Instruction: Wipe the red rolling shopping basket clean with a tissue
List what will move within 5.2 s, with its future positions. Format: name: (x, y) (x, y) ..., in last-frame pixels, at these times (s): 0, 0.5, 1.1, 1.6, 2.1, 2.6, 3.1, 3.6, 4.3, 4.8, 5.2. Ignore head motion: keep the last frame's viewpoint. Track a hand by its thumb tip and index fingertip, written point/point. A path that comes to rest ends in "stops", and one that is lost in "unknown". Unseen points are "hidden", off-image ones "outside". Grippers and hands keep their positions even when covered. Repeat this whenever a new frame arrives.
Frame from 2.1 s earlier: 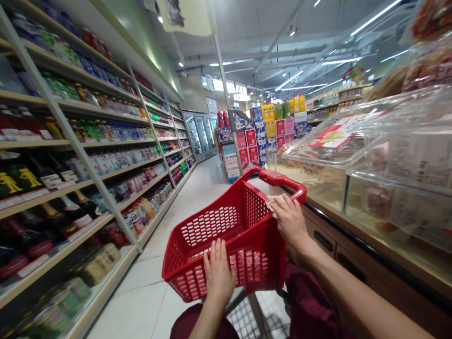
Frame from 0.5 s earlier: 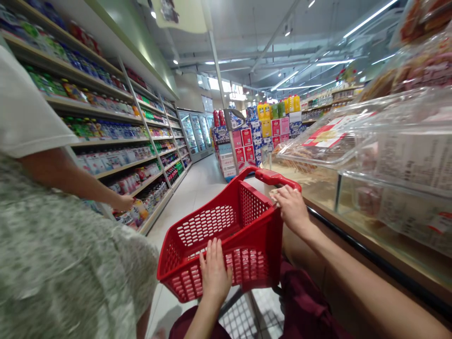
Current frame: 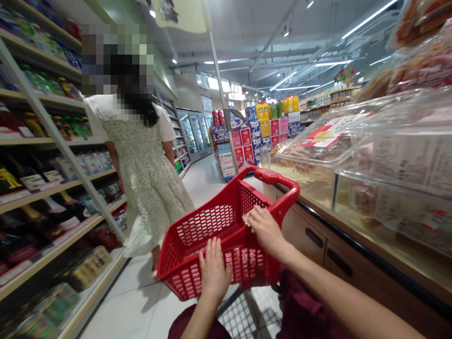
crumpled white tissue: (249, 219) (246, 225) (194, 255) (164, 270) (177, 264) (197, 255) (198, 254) (167, 268) (194, 255) (170, 263) (176, 262)
left hand: (222, 264)/(219, 240) (243, 229)/(246, 220) (192, 262)/(196, 248) (164, 277)/(168, 261) (175, 273)/(178, 256) (187, 269)/(191, 253) (190, 267)/(195, 251) (172, 273)/(174, 256) (187, 266)/(191, 250) (174, 271)/(175, 253) (181, 269)/(183, 252)
right hand: (258, 220)/(250, 215) (245, 218)/(243, 205) (247, 225)/(247, 224) (247, 225)/(246, 225) (247, 226)/(245, 226) stops

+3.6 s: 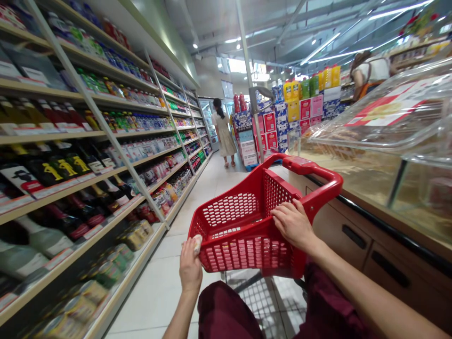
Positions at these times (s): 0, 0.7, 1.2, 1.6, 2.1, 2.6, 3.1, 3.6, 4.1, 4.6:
crumpled white tissue: (197, 244) (220, 236) (199, 240) (204, 240) (222, 234) (235, 231) (221, 233) (218, 235) (241, 233) (274, 210)
left hand: (201, 249)/(202, 234) (214, 245)/(217, 231) (203, 247)/(203, 232) (208, 246)/(210, 232) (216, 245)/(218, 231) (226, 242)/(230, 227) (220, 241)/(222, 226) (215, 243)/(217, 229) (240, 242)/(234, 224) (235, 244)/(230, 228)
right hand: (275, 216)/(272, 214) (276, 216)/(271, 214) (277, 217)/(272, 214) (276, 217)/(272, 214) (277, 217)/(272, 214) (277, 216)/(272, 214) (277, 216)/(271, 213) (282, 214)/(276, 210) (244, 238)/(241, 223) (281, 213)/(275, 208)

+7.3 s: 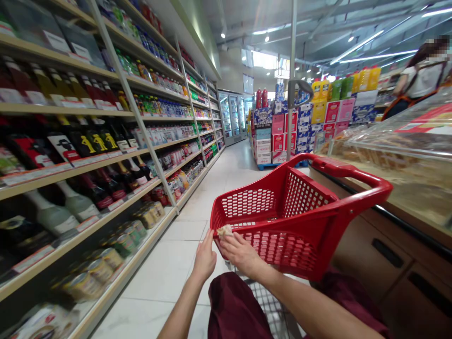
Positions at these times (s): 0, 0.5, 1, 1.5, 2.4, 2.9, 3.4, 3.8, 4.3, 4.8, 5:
red rolling shopping basket: (282, 219) (281, 217) (281, 217) (275, 214) (278, 212) (278, 212) (278, 212) (275, 213) stops
crumpled white tissue: (225, 232) (243, 250) (241, 265) (241, 243) (261, 238) (248, 244) (241, 232) (260, 240) (278, 204) (296, 210) (308, 216)
left hand: (209, 255)/(214, 230) (243, 253)/(243, 245) (240, 274)/(243, 262) (216, 245)/(221, 226) (262, 263)/(261, 253) (253, 250)/(249, 248) (233, 240)/(236, 233) (228, 239)/(231, 223) (251, 232)/(253, 215) (269, 234)/(271, 213) (272, 232)/(275, 211)
right hand: (229, 256)/(221, 251) (252, 239)/(243, 230) (243, 277)/(232, 260) (239, 261)/(235, 261) (258, 244)/(253, 237) (256, 278)/(246, 253) (245, 232)/(235, 228) (260, 245)/(255, 243) (282, 230)/(273, 223) (304, 229)/(292, 224) (312, 231)/(300, 224)

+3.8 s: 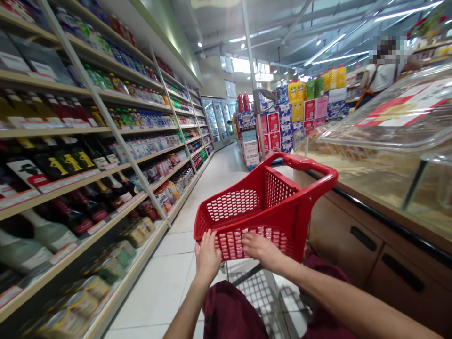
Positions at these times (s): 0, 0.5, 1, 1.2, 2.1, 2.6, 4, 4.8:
crumpled white tissue: (246, 244) (259, 206) (277, 209) (288, 214) (322, 165) (325, 173) (292, 194) (297, 193)
left hand: (215, 247)/(217, 230) (236, 238)/(238, 219) (254, 236)/(255, 215) (257, 234)/(258, 213) (267, 230)/(267, 209) (266, 232)/(268, 211) (268, 235)/(270, 213) (269, 234)/(270, 214)
right hand: (246, 249)/(242, 247) (265, 231)/(256, 225) (285, 228)/(274, 224) (292, 228)/(282, 223) (324, 191)/(313, 182) (326, 175)/(313, 169) (313, 194)/(298, 190) (318, 193)/(304, 189)

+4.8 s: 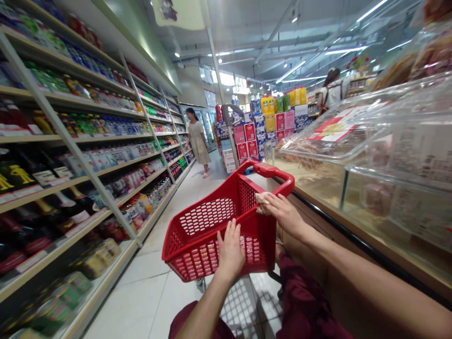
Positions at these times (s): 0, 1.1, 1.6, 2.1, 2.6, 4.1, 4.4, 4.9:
crumpled white tissue: (261, 202) (274, 197) (264, 235) (255, 222) (231, 214) (238, 220) (253, 215) (271, 209)
left hand: (237, 246)/(239, 224) (236, 248)/(240, 226) (220, 249)/(221, 227) (222, 251)/(223, 227) (209, 254)/(210, 232) (207, 250)/(215, 231) (216, 248)/(222, 227) (221, 246)/(224, 225)
right hand: (278, 201)/(267, 197) (281, 218)/(272, 210) (274, 237)/(262, 233) (263, 230)/(252, 224) (242, 238)/(230, 233) (245, 243)/(235, 237) (261, 234)/(250, 228) (276, 229)/(265, 222)

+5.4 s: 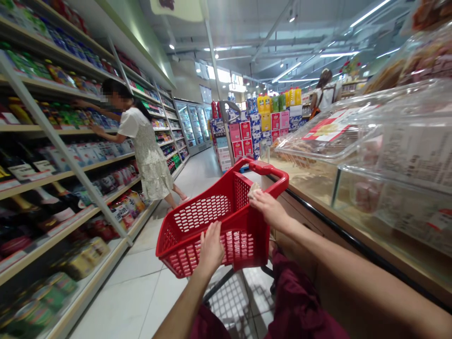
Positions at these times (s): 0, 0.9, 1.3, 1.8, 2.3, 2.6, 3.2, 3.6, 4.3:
red rolling shopping basket: (220, 221) (221, 222) (221, 222) (220, 222) (219, 222) (219, 223) (223, 220) (217, 220) (210, 222)
crumpled white tissue: (254, 194) (258, 192) (255, 195) (272, 183) (274, 181) (259, 192) (265, 186) (225, 210) (212, 217)
left hand: (216, 245)/(220, 223) (215, 249)/(220, 224) (216, 249)/(221, 224) (217, 249)/(221, 224) (215, 249)/(219, 225) (214, 250)/(219, 225) (181, 260)/(185, 241) (191, 263)/(192, 240) (174, 260)/(178, 257)
right hand: (261, 200)/(252, 198) (269, 199)/(259, 196) (268, 199)/(258, 197) (277, 192)/(267, 186) (275, 191)/(268, 184) (265, 199)/(256, 194) (270, 193)/(263, 188) (229, 214)/(223, 213) (211, 224)/(207, 222)

